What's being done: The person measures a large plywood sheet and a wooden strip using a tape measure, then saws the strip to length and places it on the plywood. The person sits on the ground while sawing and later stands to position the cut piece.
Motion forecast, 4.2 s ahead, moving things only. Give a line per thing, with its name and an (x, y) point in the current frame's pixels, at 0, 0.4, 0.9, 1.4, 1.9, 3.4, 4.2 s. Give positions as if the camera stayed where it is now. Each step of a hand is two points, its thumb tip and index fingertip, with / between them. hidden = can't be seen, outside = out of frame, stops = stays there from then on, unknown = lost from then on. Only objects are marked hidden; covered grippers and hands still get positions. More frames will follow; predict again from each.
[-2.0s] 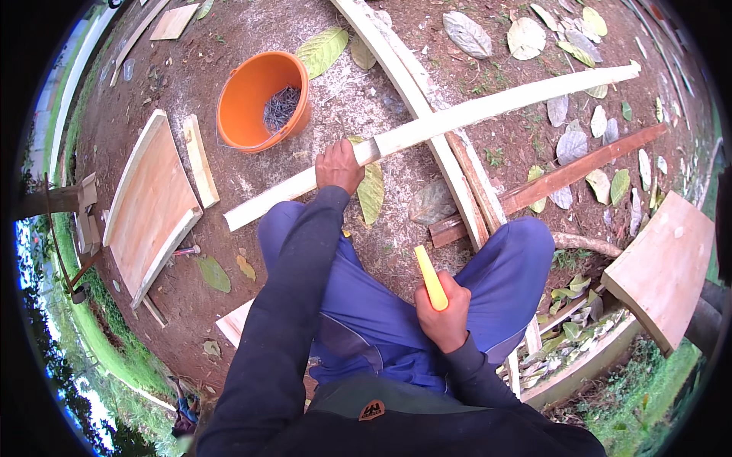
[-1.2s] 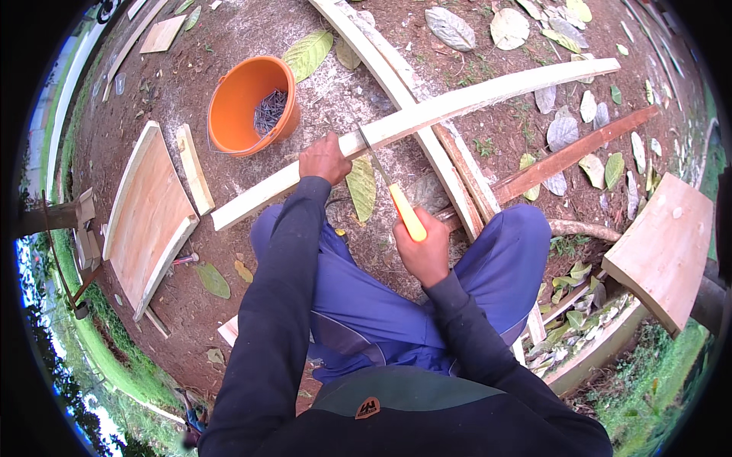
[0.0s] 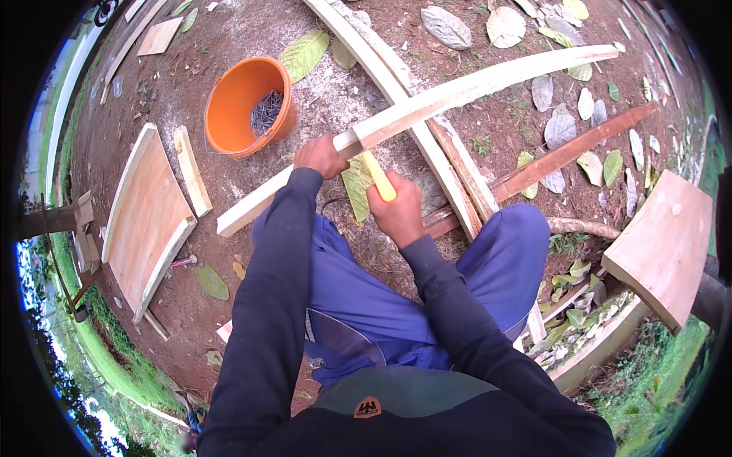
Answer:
hand saw with orange and yellow handle: (363, 149) (391, 206) (380, 187) (369, 166) (368, 152) (356, 142) (383, 189)
right hand: (378, 195)/(386, 202) (403, 251)/(410, 252) (397, 231)/(404, 234) (385, 209)/(391, 214) (381, 199)/(390, 205) (372, 188)/(383, 195) (401, 234)/(410, 241)

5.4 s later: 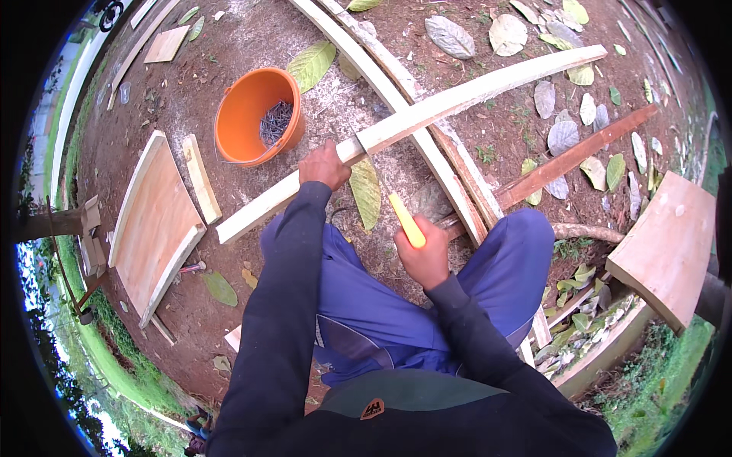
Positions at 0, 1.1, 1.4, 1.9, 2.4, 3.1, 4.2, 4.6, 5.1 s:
hand saw with orange and yellow handle: (384, 183) (414, 234) (371, 162) (386, 191) (394, 200) (387, 189) (395, 202) (402, 202) (404, 230)
right hand: (399, 231)/(407, 235) (428, 284)/(434, 285) (384, 205)/(392, 207) (404, 240)/(412, 242) (414, 247)/(420, 251) (405, 235)/(415, 240) (410, 258)/(424, 266) (428, 254)/(437, 259) (421, 286)/(436, 294)

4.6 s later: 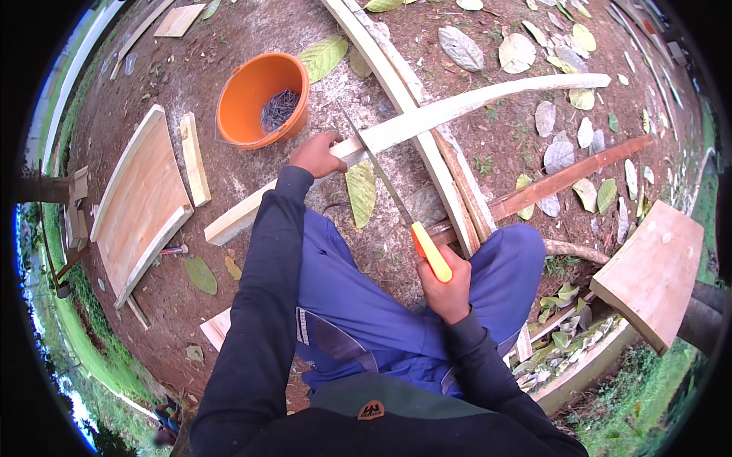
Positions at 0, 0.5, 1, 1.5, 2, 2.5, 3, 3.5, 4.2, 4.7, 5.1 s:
hand saw with orange and yellow handle: (399, 203) (399, 231) (398, 233) (369, 167) (369, 161) (376, 171) (376, 145) (388, 197) (393, 207) (388, 216) (394, 220)
long pale wooden strip: (426, 118) (428, 121) (429, 127) (430, 128) (433, 131) (433, 132) (435, 125) (433, 126) (431, 127) (432, 127) (436, 124)
left hand: (343, 166)/(337, 144) (340, 169)/(329, 153) (336, 165)/(328, 145) (340, 168)/(330, 152) (347, 172)/(332, 156) (346, 173)/(332, 157) (341, 169)/(333, 142) (340, 163)/(335, 145) (339, 165)/(329, 148) (352, 145)/(331, 154) (357, 145)/(331, 152)
right hand: (421, 258)/(429, 264) (412, 289)/(427, 298) (409, 295)/(425, 303) (379, 214)/(391, 221) (376, 207)/(387, 216) (385, 215)/(393, 221) (395, 199)/(396, 201) (401, 254)/(413, 263) (406, 262)/(417, 272) (395, 270)/(408, 279) (403, 272)/(415, 284)

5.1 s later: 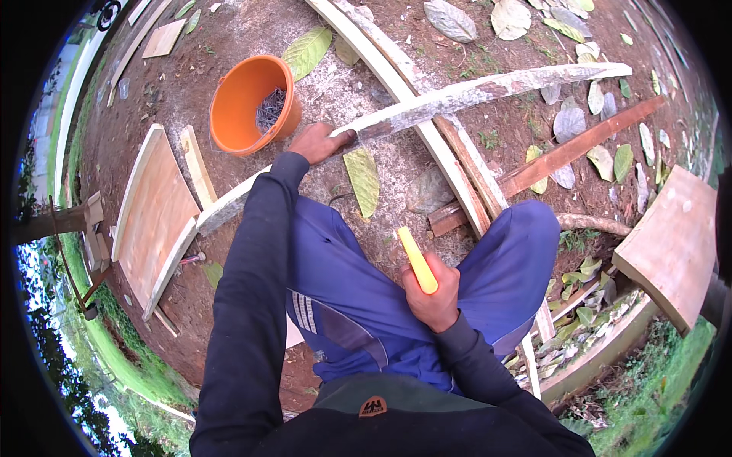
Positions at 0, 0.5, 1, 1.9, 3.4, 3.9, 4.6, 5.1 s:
hand saw with orange and yellow handle: (393, 211) (404, 218) (385, 171) (382, 167) (386, 190) (411, 230) (365, 150) (373, 155)
long pale wooden strip: (432, 104) (434, 106) (430, 107) (432, 104) (429, 99) (432, 102) (437, 98) (481, 74)
left hand: (352, 137)/(329, 146) (352, 136)/(328, 148) (354, 152)/(333, 152) (345, 165)/(333, 151) (341, 164)/(328, 154) (343, 165)/(329, 155) (344, 162)/(331, 149) (338, 169)/(326, 154)
right hand: (407, 265)/(420, 276) (415, 265)/(425, 272) (405, 226)/(415, 234) (398, 219)/(408, 226) (403, 240)/(413, 245) (428, 284)/(434, 285) (377, 192)/(388, 198) (388, 192)/(395, 196)

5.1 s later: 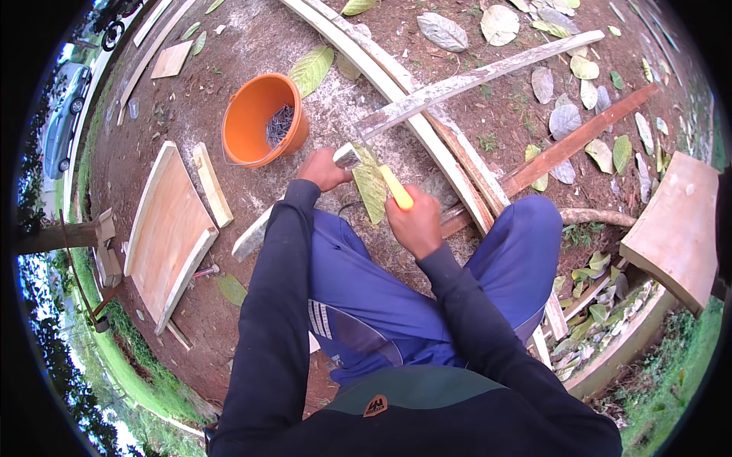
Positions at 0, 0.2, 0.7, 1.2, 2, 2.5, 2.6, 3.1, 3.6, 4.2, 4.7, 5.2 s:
hand saw with orange and yellow handle: (376, 159) (447, 236) (371, 146) (368, 134) (356, 141) (354, 153) (357, 152) (351, 156) stops
short wooden strip with bark edge: (286, 203) (302, 187) (270, 201) (293, 322) (359, 334) (358, 356) (354, 364) (337, 398) (227, 353) (226, 344) (238, 342) (244, 355)
left hand: (345, 178)/(333, 165) (325, 185)/(319, 166) (295, 174)/(268, 159) (282, 298)/(277, 307) (369, 336)/(357, 340) (370, 355)/(361, 361) (372, 359)/(364, 365) (343, 390)/(339, 400) (229, 346)/(227, 352) (223, 313)/(224, 310) (234, 307)/(236, 306) (233, 323)/(234, 325)
right hand: (393, 194)/(399, 199) (462, 286)/(470, 289) (391, 224)/(398, 193) (378, 202)/(371, 182) (375, 212)/(370, 197) (365, 193)/(359, 201) (361, 194)/(357, 204) (318, 246)/(320, 243) (196, 364)/(181, 354) (195, 271)/(198, 265) (122, 283)/(135, 290) (103, 314)/(122, 328)

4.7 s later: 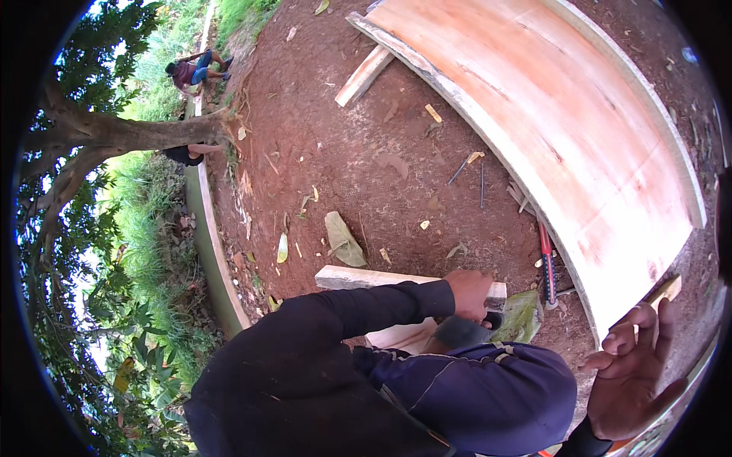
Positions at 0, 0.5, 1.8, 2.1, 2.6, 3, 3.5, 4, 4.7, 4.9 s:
short wooden strip with bark edge: (409, 284) (388, 302) (366, 342) (380, 325) (526, 132) (567, 196) (621, 184) (621, 196) (638, 229) (656, 252)
left hand: (486, 324)/(477, 293) (451, 297)/(438, 275) (386, 342)/(353, 327) (409, 349)/(359, 313) (583, 248)/(599, 232) (579, 269)/(600, 260) (601, 254)/(623, 254) (589, 257)/(605, 265) (564, 191)/(576, 155) (592, 230)/(602, 200)

